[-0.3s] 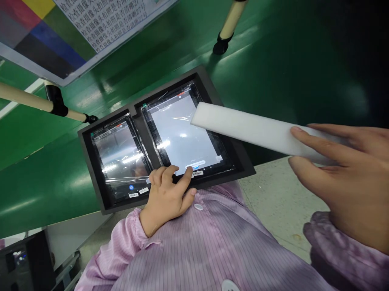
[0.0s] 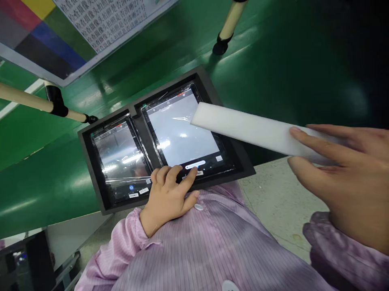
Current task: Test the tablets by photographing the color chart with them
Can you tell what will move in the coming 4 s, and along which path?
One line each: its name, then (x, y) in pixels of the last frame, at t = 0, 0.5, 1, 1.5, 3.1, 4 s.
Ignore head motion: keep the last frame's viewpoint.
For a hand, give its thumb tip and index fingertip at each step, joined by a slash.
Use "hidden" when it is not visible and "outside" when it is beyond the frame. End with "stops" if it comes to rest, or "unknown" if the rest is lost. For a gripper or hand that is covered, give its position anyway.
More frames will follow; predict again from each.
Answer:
white foam strip: (267, 133) (267, 134) (267, 133) (259, 136) (243, 107) (243, 107)
left hand: (199, 190)/(195, 170) (199, 190)/(197, 171) (199, 196)/(195, 176) (192, 207)/(191, 193) (113, 211)/(110, 194) (95, 135)/(98, 132)
right hand: (297, 149)/(294, 135) (299, 150)/(294, 136) (298, 151)/(295, 137) (293, 151)/(292, 135) (198, 164)/(197, 147) (183, 183)/(178, 174)

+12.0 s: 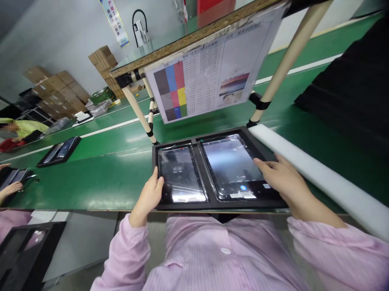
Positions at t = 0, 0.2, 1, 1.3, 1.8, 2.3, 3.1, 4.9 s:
black tablet: (234, 166) (234, 166) (223, 147) (210, 140) (207, 139) (206, 140) (206, 140) (211, 151)
left hand: (161, 175)/(160, 167) (158, 187)/(154, 174) (211, 189)/(177, 157) (206, 188)/(161, 161) (205, 186)/(161, 163) (205, 187)/(159, 163) (203, 186)/(159, 167) (194, 179)/(184, 153)
right hand: (254, 159)/(256, 165) (260, 158)/(256, 161) (259, 170)/(253, 140) (259, 150)/(222, 151) (252, 150)/(219, 151) (251, 151)/(218, 152) (252, 152)/(216, 155) (243, 148)/(229, 159)

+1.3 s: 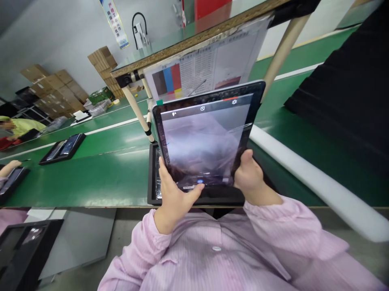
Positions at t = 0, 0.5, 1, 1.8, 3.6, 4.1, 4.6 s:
black tablet: (205, 139) (201, 139) (201, 140) (200, 140) (206, 147) stops
left hand: (200, 182)/(158, 157) (199, 181)/(159, 159) (199, 182)/(157, 159) (197, 182)/(157, 163) (189, 175)/(181, 151) stops
right hand: (246, 147)/(215, 149) (241, 146)/(213, 148) (240, 147)/(212, 150) (240, 148)/(210, 152) (235, 146)/(223, 157) (235, 146)/(223, 157) unknown

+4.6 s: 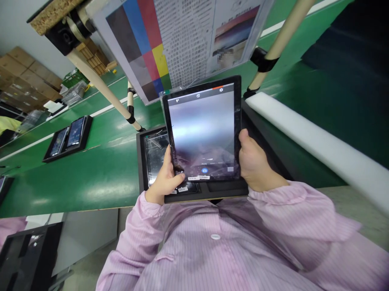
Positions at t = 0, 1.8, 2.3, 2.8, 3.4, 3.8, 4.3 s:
black tablet: (202, 132) (183, 132) (183, 131) (194, 135) (196, 139) (190, 136) (188, 134)
left hand: (187, 172)/(170, 141) (157, 149)/(158, 137) (156, 151)/(156, 140) (161, 156)/(162, 144) (161, 156)/(164, 143) (158, 154)/(159, 142) (156, 154)/(157, 142)

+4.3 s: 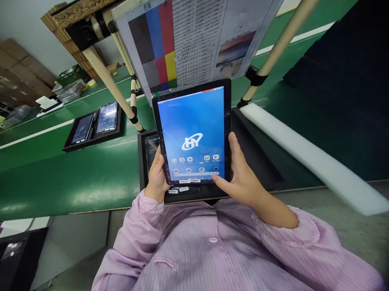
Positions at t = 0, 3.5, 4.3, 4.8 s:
black tablet: (193, 134) (216, 144) (192, 135) (194, 134)
black tray with two tablets: (94, 126) (98, 178) stops
left hand: (162, 152)/(161, 142) (122, 181)/(125, 173) (162, 148)/(160, 141) (161, 147)/(162, 143)
right hand: (212, 171)/(233, 134) (237, 145)/(223, 136) (223, 130)/(213, 114) (230, 129)/(213, 118)

